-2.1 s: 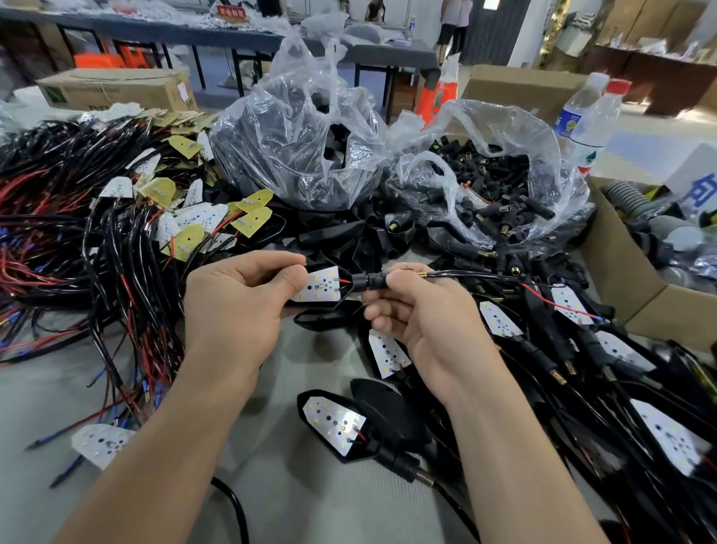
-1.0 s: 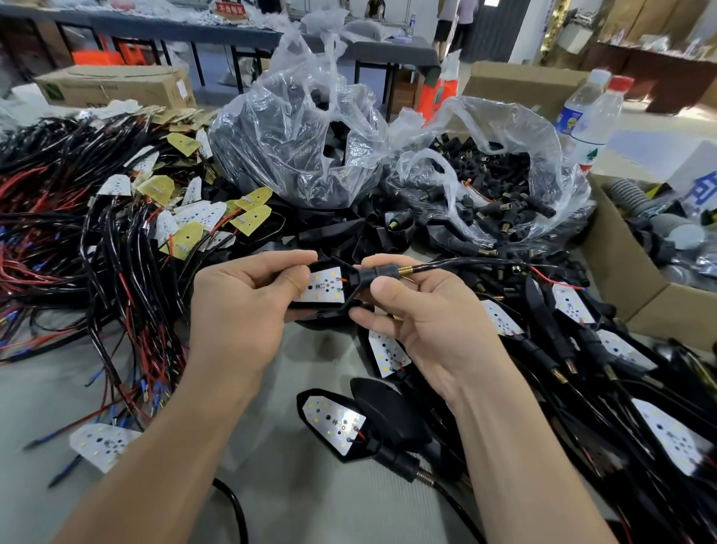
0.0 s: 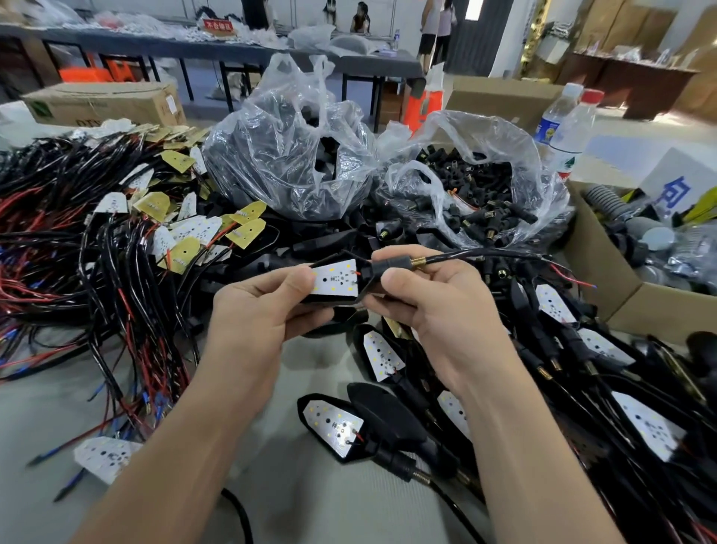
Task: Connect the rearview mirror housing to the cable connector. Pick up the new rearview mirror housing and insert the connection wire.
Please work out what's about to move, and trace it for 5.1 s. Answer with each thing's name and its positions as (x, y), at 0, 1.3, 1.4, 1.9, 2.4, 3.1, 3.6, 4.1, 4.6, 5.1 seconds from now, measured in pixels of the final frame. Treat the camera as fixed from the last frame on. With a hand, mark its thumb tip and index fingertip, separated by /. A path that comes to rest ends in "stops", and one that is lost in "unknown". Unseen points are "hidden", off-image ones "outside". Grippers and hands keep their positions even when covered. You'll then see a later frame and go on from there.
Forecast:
black mirror housing assembled with LED board and cable: (334, 280) (464, 316) stops
black mirror housing shell: hidden hidden hidden (316, 315) (143, 236) (114, 257) (127, 236) (314, 318) (297, 316) (300, 332)
yellow-backed LED board with black cable: (245, 232) (245, 232) (245, 232) (245, 232) (245, 232) (236, 215) (406, 57) (391, 196) (494, 226) (592, 180)
left hand: (311, 269)/(328, 269) (380, 396)/(381, 295) (381, 380)/(376, 291) (299, 295)/(303, 280) (164, 230)/(184, 227) (143, 239)/(165, 241) (146, 240)/(170, 238) (317, 281)/(344, 297) (293, 276)/(322, 290) (316, 298)/(338, 312)
right hand: (382, 281)/(374, 264) (395, 328)/(378, 332) (390, 318)/(374, 322) (346, 319)/(320, 313) (257, 286)/(240, 278) (196, 262)/(222, 270) (364, 108)/(352, 111) (340, 278)/(334, 261) (368, 269)/(363, 277) (407, 250)/(397, 258)

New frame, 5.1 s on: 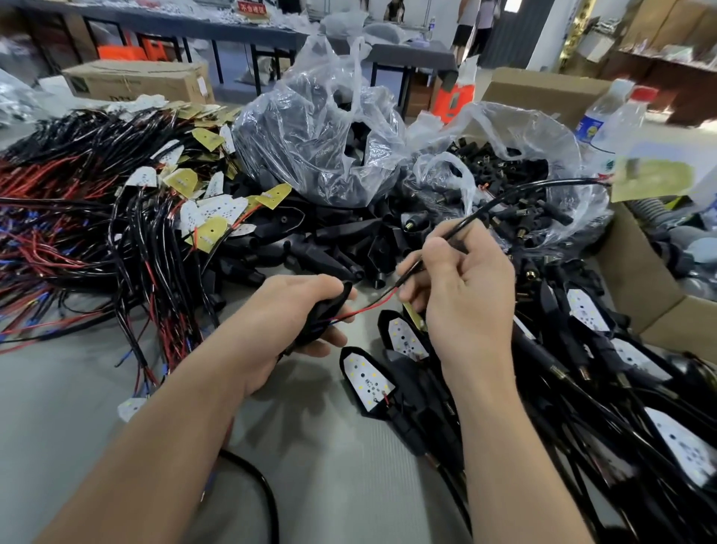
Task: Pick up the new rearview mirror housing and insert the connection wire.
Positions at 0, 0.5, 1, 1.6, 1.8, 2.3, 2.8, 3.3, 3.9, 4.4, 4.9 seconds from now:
black mirror housing shell: (319, 317) (337, 327) (332, 314) (334, 304) (333, 296) (337, 274) (263, 257) (240, 228) (289, 251) (294, 243) (309, 313)
yellow-backed LED board with black cable: (650, 179) (627, 221) (553, 263) (490, 267) (495, 213) (490, 166) (318, 211) (261, 223) (303, 242) (300, 254) (315, 316)
left hand: (338, 285)/(359, 301) (358, 302)/(378, 292) (368, 307)/(372, 278) (341, 272)/(362, 261) (336, 266)/(358, 253) (328, 252)/(338, 228) (251, 240)/(270, 240) (231, 217)/(247, 198) (283, 233)/(282, 208) (282, 277)/(289, 229) (308, 362)/(337, 304)
right hand: (436, 242)/(426, 250) (430, 248)/(422, 257) (402, 260)/(412, 249) (335, 325)/(356, 337) (344, 274)/(349, 320) (351, 283)/(346, 219) (348, 311)/(325, 294) (441, 274)/(424, 262) (344, 293)/(342, 275) (361, 231)/(349, 226) (333, 218)/(317, 208)

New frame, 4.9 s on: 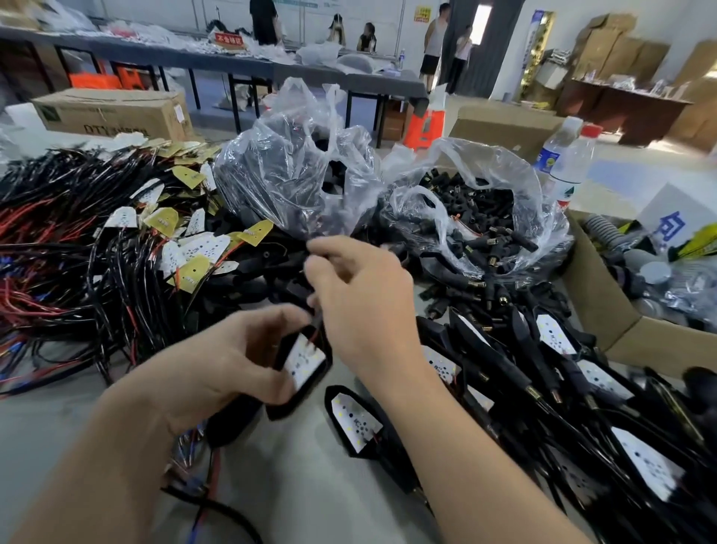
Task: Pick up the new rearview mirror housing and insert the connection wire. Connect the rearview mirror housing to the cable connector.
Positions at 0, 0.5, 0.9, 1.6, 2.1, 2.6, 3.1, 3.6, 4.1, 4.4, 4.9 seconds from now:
black mirror housing shell: (297, 368) (388, 521) (394, 539) outside stops
yellow-backed LED board with black cable: (301, 361) (393, 521) (398, 539) (398, 519) outside outside outside outside hidden hidden hidden
black connector stem with brass thread: hidden hidden hidden hidden (375, 265) (383, 296) (370, 307) (383, 299) (356, 317) (356, 326) (377, 324)
left hand: (295, 405)/(322, 342) (286, 287)/(313, 302) (184, 260)/(241, 286) (269, 295)/(269, 265) (327, 311)/(327, 307) (324, 318)/(330, 316) (332, 322)/(337, 326) (338, 334)/(342, 331) (350, 343)/(346, 346) (344, 350)/(342, 352) (386, 349)/(384, 332)
right hand: (316, 262)/(300, 253) (316, 422)/(278, 438) (305, 441)/(269, 452) (463, 286)/(449, 278) (370, 286)/(386, 268) (386, 304)/(396, 285) (374, 316)/(379, 295) (382, 306)/(392, 286) (373, 293)/(361, 304) (366, 299)/(361, 302) (412, 279)/(416, 284)

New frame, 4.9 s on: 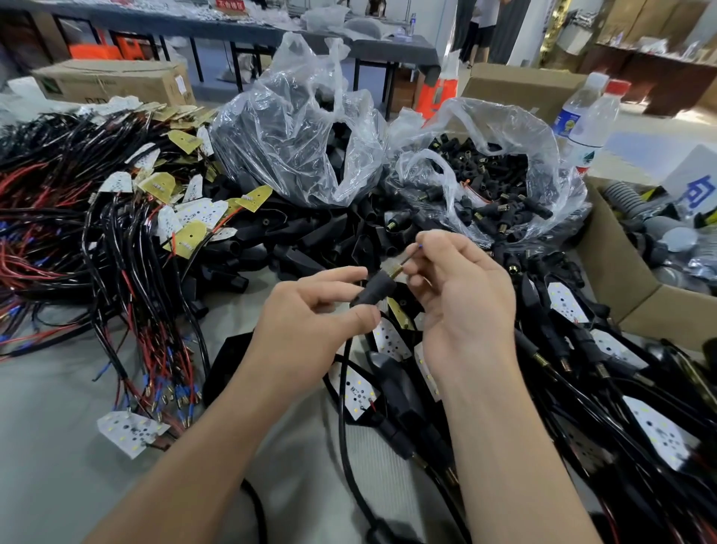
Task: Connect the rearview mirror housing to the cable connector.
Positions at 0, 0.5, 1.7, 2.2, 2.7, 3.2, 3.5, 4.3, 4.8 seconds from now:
black connector stem with brass thread: (376, 287) (369, 278) (382, 277) (398, 268) (369, 281) stops
left hand: (385, 313)/(384, 296) (367, 292)/(362, 286) (332, 254)/(340, 246) (347, 305)/(352, 322) (351, 300)/(351, 316) (365, 304)/(367, 307) (364, 309)/(371, 314) (349, 291)/(356, 271) (348, 293)/(356, 311)
right hand: (415, 241)/(418, 245) (374, 269)/(360, 271) (386, 265)/(377, 262) (406, 256)/(398, 252) (376, 269)/(365, 263) (376, 266)/(366, 263) (371, 271)/(360, 264) (380, 265)/(374, 272) (375, 268)/(374, 278)

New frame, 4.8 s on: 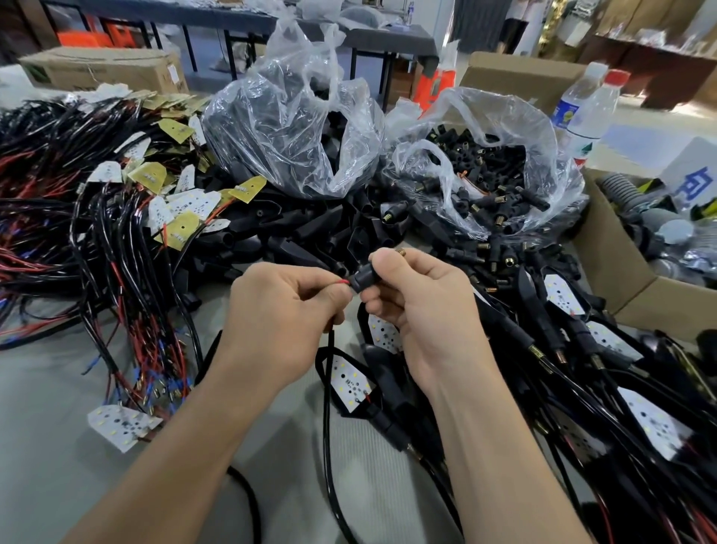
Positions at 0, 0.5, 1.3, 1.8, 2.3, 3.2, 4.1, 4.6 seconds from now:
black mirror housing shell: (359, 531) (359, 531) (359, 531) (359, 531) (359, 531) (359, 531) (347, 543) outside
left hand: (343, 285)/(352, 303) (335, 280)/(340, 282) (350, 284)/(351, 280) (339, 282)/(344, 284) (341, 290)/(342, 278) (343, 282)/(343, 275) (365, 305)/(366, 291) (361, 269)/(391, 306)
right hand: (371, 260)/(370, 270) (376, 256)/(376, 261) (379, 256)/(378, 258) (374, 266)/(374, 269) (395, 263)/(388, 265) (394, 251)/(378, 261) (395, 256)/(381, 259) (381, 215)/(377, 234)

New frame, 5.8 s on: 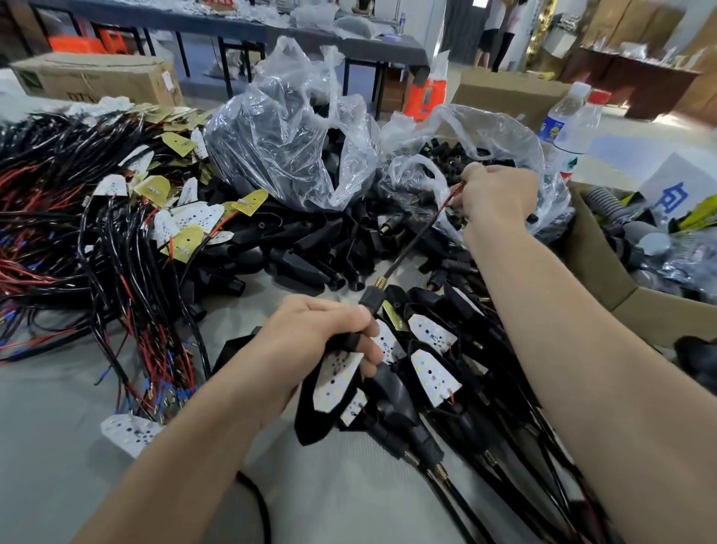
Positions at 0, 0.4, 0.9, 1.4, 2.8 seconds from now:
black mirror housing shell: (327, 387) (310, 373) (322, 311) (329, 317) (369, 276)
yellow-backed LED board with black cable: (336, 380) (317, 367) (331, 314) (334, 325) (373, 279)
black connector stem with brass thread: (371, 301) (354, 287) (390, 286) (398, 298) (447, 282)
left hand: (369, 316)/(377, 342) (345, 299)/(360, 329) (341, 315)/(352, 294) (345, 304)/(355, 306) (370, 293)/(338, 219)
right hand: (469, 174)/(463, 184) (411, 214)/(388, 168) (398, 290)/(389, 286) (404, 291)/(399, 305) (441, 294)/(423, 265)

